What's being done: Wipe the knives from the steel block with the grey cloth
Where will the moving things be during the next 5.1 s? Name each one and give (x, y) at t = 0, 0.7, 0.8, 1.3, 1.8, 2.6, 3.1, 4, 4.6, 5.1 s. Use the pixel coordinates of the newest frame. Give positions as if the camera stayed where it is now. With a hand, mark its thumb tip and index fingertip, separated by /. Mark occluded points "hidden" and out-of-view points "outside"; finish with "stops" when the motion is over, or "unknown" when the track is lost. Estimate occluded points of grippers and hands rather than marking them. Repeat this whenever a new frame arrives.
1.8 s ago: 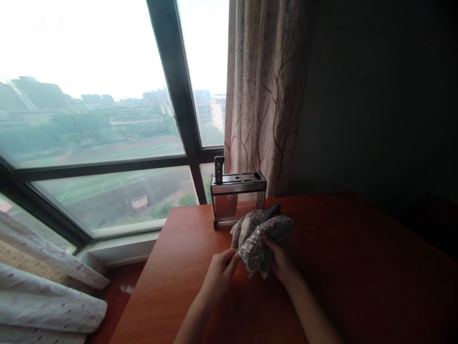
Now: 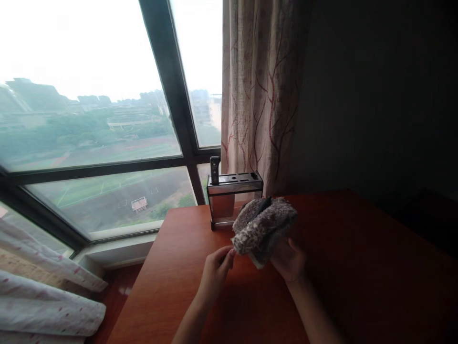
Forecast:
grey patterned cloth: (263, 229) (267, 236) (264, 235) (265, 238) (262, 235) (263, 235) (267, 234) (276, 230) (279, 229) (273, 233)
black-handled honing steel: (233, 250) (234, 256) (234, 257) (238, 261) (234, 249) (236, 250) (240, 255) (245, 245) (246, 249) (250, 251)
left hand: (236, 251)/(238, 259) (243, 261)/(244, 267) (238, 259)/(240, 258) (243, 259)/(243, 277) (233, 254)/(234, 250) (235, 254)/(235, 252) (240, 259)/(242, 262) (232, 256)/(234, 251) (237, 258)/(237, 264) (241, 259)/(244, 273)
right hand: (290, 234)/(279, 227) (272, 230)/(272, 221) (271, 229)/(272, 220) (274, 238)/(272, 226) (271, 231)/(271, 222) (281, 231)/(264, 228) (270, 232)/(272, 223) (285, 225)/(277, 221) (284, 225)/(283, 220) unknown

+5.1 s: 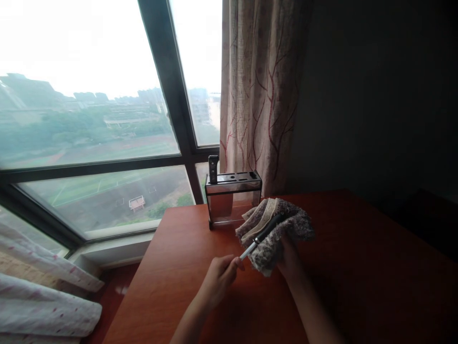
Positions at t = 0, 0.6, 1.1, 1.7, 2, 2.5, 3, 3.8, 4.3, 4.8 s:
black-handled honing steel: (248, 251) (239, 256) (242, 246) (241, 253) (243, 251) (244, 253) (240, 249) (239, 250) (238, 251) (242, 256)
left hand: (239, 259)/(242, 274) (241, 258)/(239, 270) (237, 256)/(237, 259) (238, 259)/(237, 262) (237, 259)/(236, 257) (237, 259)/(238, 270) (233, 255)/(231, 259) (232, 256)/(231, 260) (231, 255)/(233, 260) (236, 256)/(237, 272)

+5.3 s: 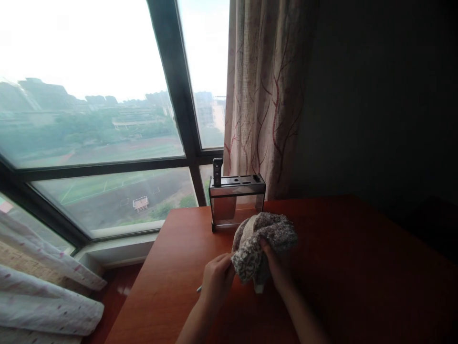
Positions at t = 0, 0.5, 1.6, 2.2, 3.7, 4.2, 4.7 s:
grey patterned cloth: (260, 246) (275, 237) (247, 259) (251, 264) hidden hidden (262, 290)
black-handled honing steel: (230, 262) (243, 253) (239, 238) (257, 225) (249, 229) (252, 222) (243, 170)
left hand: (236, 262)/(243, 263) (239, 262)/(240, 254) (235, 259)/(237, 244) (229, 255)/(236, 246) (255, 218)/(257, 206) (241, 181)/(239, 172) (241, 135)/(230, 127)
right hand: (262, 239)/(265, 232) (279, 230)/(282, 224) (250, 261)/(247, 251) (254, 248)/(250, 244) unknown

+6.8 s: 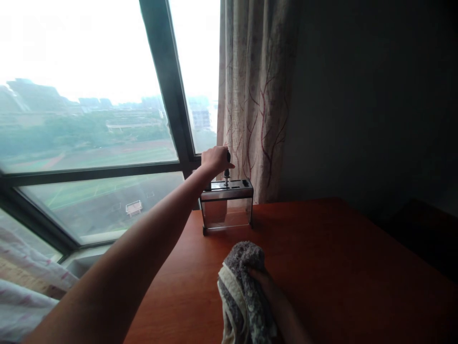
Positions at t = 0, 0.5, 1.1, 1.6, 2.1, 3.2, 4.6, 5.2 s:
grey patterned cloth: (243, 290) (244, 291) (242, 289) (244, 285) (231, 283) (237, 289) (283, 264) (280, 263)
black-handled honing steel: (227, 186) (227, 194) (268, 185) stops
left hand: (237, 168)/(228, 157) (237, 174)/(226, 165) (233, 191)/(227, 178) (233, 274)/(233, 264) (223, 274)/(221, 276) (222, 259)/(219, 249) (243, 243)/(246, 235) (211, 211)/(201, 196)
right hand: (249, 268)/(242, 263) (249, 268)/(242, 265) (252, 265)/(242, 268) (265, 262)/(247, 271) (253, 257)/(251, 243) (254, 256)/(255, 241) (288, 229)/(286, 218) (246, 205)/(250, 188)

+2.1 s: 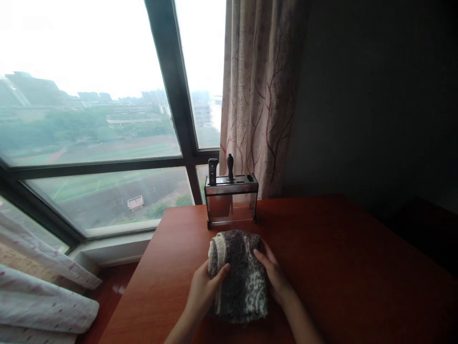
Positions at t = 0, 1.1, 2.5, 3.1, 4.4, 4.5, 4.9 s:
grey patterned cloth: (238, 274) (244, 280) (288, 257) stops
steel knife block: (232, 200) (232, 200) (232, 200) (231, 199) (274, 196) (274, 195) (270, 198)
left hand: (229, 266)/(226, 268) (227, 252)/(224, 242) (248, 237)/(250, 229) (215, 206)/(206, 191) (259, 211)/(252, 188) (257, 214)/(251, 193) (241, 241)/(241, 229)
right hand: (258, 250)/(255, 237) (258, 250)/(259, 235) (291, 224)/(289, 213) (251, 199)/(255, 184) (291, 193)/(299, 179) (292, 194)/(299, 181) (260, 227)/(258, 221)

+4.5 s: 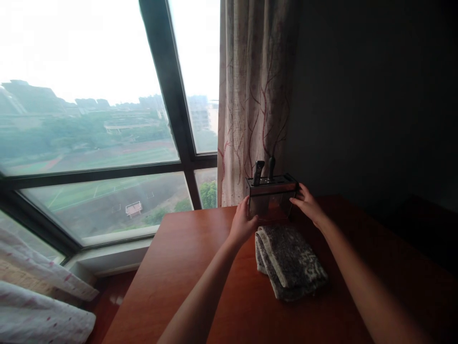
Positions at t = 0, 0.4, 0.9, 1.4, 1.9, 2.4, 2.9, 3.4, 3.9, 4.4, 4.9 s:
left hand: (256, 218)/(249, 197) (240, 245)/(240, 233) (237, 249)/(242, 244) (237, 249)/(241, 243) (238, 249)/(241, 243) stops
right hand: (290, 197)/(297, 183) (259, 231)/(257, 225) (234, 244)/(230, 244) stops

